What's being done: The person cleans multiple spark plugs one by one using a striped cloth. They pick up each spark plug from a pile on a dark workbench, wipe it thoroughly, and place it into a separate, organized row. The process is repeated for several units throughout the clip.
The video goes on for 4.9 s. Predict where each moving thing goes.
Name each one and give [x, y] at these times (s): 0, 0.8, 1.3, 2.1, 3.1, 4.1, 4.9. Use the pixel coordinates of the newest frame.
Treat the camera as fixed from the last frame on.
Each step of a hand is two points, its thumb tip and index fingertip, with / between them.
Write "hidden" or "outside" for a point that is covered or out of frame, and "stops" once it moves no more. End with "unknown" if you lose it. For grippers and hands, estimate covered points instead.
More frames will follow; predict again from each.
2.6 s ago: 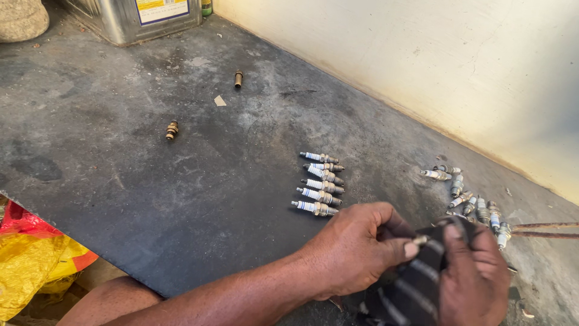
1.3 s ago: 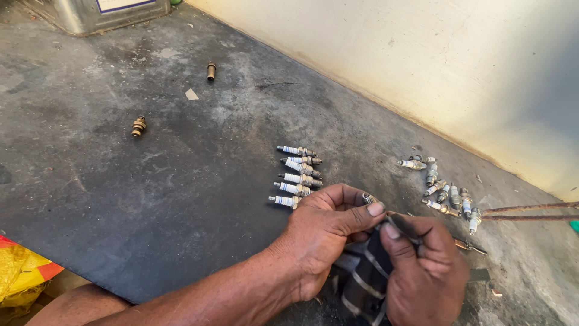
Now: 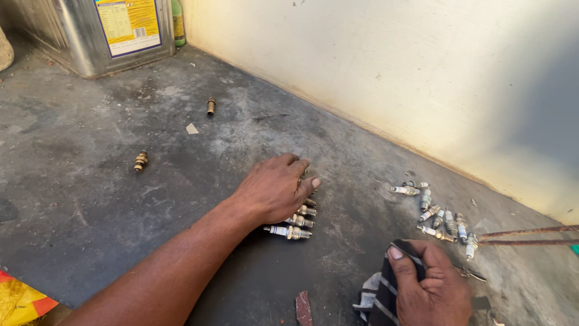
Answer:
dark striped cloth: [385, 285] [393, 292] [398, 300] outside [412, 319] [377, 319] [400, 298]
white spark plug: [303, 172] [364, 181] stops
white spark plug with blue rings: [405, 190] [405, 190] [405, 190] [419, 190] [392, 273] [373, 288] [371, 245]
left hand: [315, 179]/[305, 161] [347, 248]/[333, 188] [382, 249]/[385, 196] [416, 201]/[410, 184] [387, 259]/[379, 278] [384, 300]/[373, 283] [371, 228]/[366, 230]
right hand: [397, 250]/[397, 247] [403, 251]/[405, 246] [414, 252]/[418, 250] [405, 283]/[417, 283] [429, 268]/[410, 262] [388, 266]/[379, 266] [421, 251]/[414, 243]

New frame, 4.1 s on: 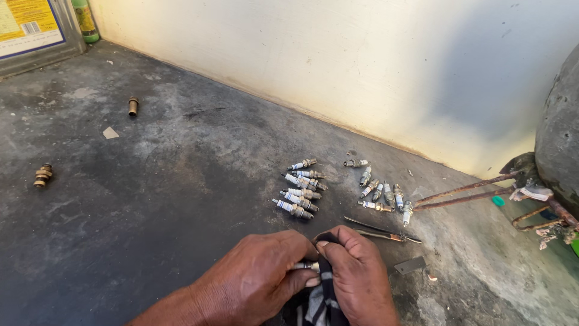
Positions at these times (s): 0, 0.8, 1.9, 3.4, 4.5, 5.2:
dark striped cloth: [318, 294] [336, 270] [310, 280] [303, 300] [310, 302] [299, 297]
white spark plug with blue rings: [306, 266] [302, 226] [291, 226] [292, 222] [299, 245] [290, 232]
left hand: [315, 276]/[306, 262] [299, 209]/[299, 211] [300, 211]/[292, 230] [302, 217]/[296, 234] [315, 245]/[314, 248] [304, 217]/[296, 243]
right hand: [325, 242]/[318, 244] [351, 223]/[345, 217] [321, 236]/[315, 226] [310, 237]/[314, 234] [329, 233]/[338, 220] [314, 245]/[326, 227]

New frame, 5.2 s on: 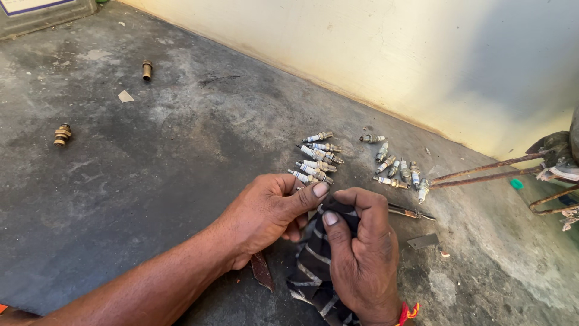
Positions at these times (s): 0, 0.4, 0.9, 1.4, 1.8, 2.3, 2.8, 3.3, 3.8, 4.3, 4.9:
dark striped cloth: [317, 263] [323, 264] [360, 253] [327, 256] [358, 268] [362, 243] [362, 243] [362, 243] [362, 243] [363, 265] [324, 242]
white spark plug with blue rings: [312, 197] [320, 208] [324, 191] [320, 189] [310, 178] [318, 191] [319, 186] [317, 188] [311, 180] [318, 187] [303, 211]
left hand: [324, 184]/[314, 211] [331, 211]/[328, 215] [315, 179]/[319, 183] [313, 179]/[316, 183] [303, 166]/[307, 172] [313, 180]/[319, 179] [312, 176]/[317, 180] [313, 177]/[315, 181] [304, 161]/[312, 173] [312, 186]/[323, 188] [312, 190]/[308, 214]
right hand: [333, 214]/[346, 196] [350, 208]/[361, 194] [404, 196]/[407, 183] [349, 196]/[346, 207] [355, 214]/[357, 197] [345, 207]/[343, 213] [333, 212]/[342, 207] [334, 209]/[346, 206] [329, 203]/[329, 201] [372, 226]/[382, 230] [317, 227]/[323, 200]

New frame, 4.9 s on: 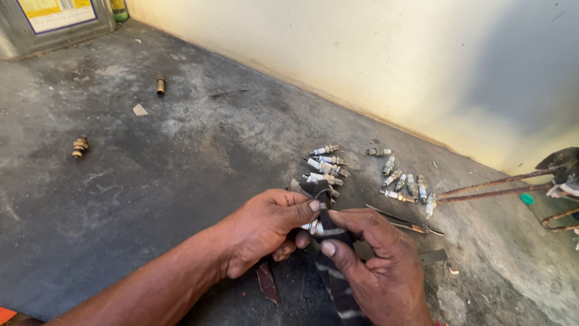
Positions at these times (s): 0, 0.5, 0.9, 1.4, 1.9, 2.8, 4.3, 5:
dark striped cloth: [333, 258] [332, 271] [334, 264] [313, 260] [333, 266] [344, 251] [353, 251] [353, 251]
white spark plug with blue rings: [312, 226] [313, 222] [323, 220] [311, 218] [327, 216] [330, 212] [320, 207] [314, 202]
white spark plug with blue rings: [397, 196] [397, 196] [397, 196] [397, 196] [397, 196] [397, 196] [401, 199] [343, 200]
left hand: [321, 206]/[317, 230] [328, 223]/[327, 229] [324, 230]/[327, 218] [322, 202]/[313, 224] [327, 215]/[329, 213] [323, 206]/[326, 217] [318, 212]/[317, 202] [317, 194]/[334, 187]
right hand: [325, 243]/[332, 216] [336, 229]/[337, 231] [364, 210]/[356, 213] [318, 235]/[326, 212] [376, 207]/[361, 215] [375, 217]/[382, 210] [402, 212]/[404, 198] [350, 219]/[342, 203]

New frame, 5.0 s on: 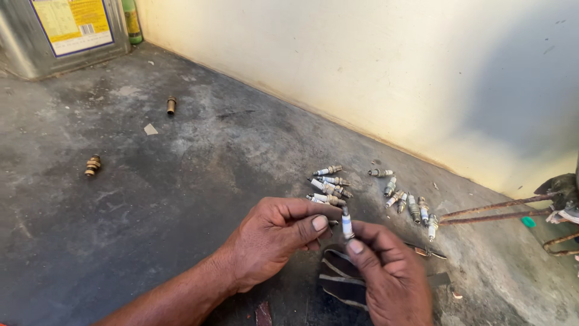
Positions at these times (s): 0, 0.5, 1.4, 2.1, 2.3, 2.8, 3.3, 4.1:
dark striped cloth: [342, 279] [342, 279] [351, 283] [375, 266] [375, 273] [352, 282] [329, 279] [323, 288]
white spark plug with blue rings: [347, 226] [324, 241] [312, 209] [311, 225] [311, 226] [327, 242] [315, 219] [317, 226]
left hand: [322, 220]/[338, 213] [320, 220]/[330, 222] [298, 205]/[317, 202] [320, 217]/[323, 246] [320, 215]/[321, 251] [326, 222]/[333, 251] [310, 205]/[317, 233] [317, 212]/[314, 237]
right hand: [354, 244]/[346, 228] [328, 256]/[320, 243] [368, 269]/[373, 260] [399, 233]/[403, 235] [396, 241]/[409, 236] [380, 238]/[373, 227] [363, 275]/[365, 241] [370, 259]/[367, 259]

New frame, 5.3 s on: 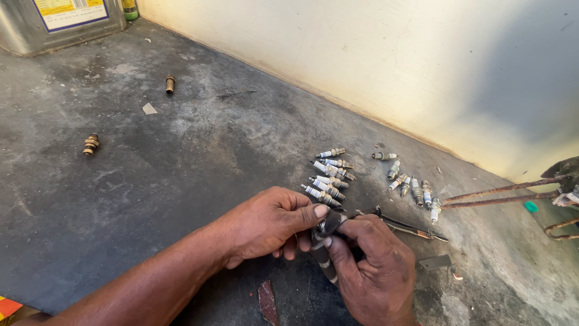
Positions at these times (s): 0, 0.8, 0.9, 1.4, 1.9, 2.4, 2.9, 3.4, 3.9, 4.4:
dark striped cloth: [326, 245] [334, 255] [330, 250] [314, 242] [334, 261] [326, 258] [325, 263] [322, 262] [332, 257] [327, 253]
white spark plug with blue rings: [318, 226] [320, 216] [314, 206] [315, 222] [320, 234] [312, 222] [316, 219] [315, 226] [328, 223] [311, 224]
left hand: [328, 209]/[317, 238] [333, 225]/[328, 218] [330, 211]/[325, 216] [327, 205]/[319, 235] [334, 237]/[325, 229] [333, 237]/[320, 235] [330, 231]/[326, 227] [311, 241]/[299, 234] [314, 239]/[314, 232] [318, 232]/[319, 229]
right hand: [328, 238]/[332, 228] [351, 216]/[342, 218] [348, 219]/[347, 215] [329, 229]/[339, 226] [351, 218]/[348, 214] [347, 221]/[348, 218] [347, 222]/[347, 221] [335, 226]/[338, 214] [352, 212]/[363, 241] [349, 221]/[350, 223]

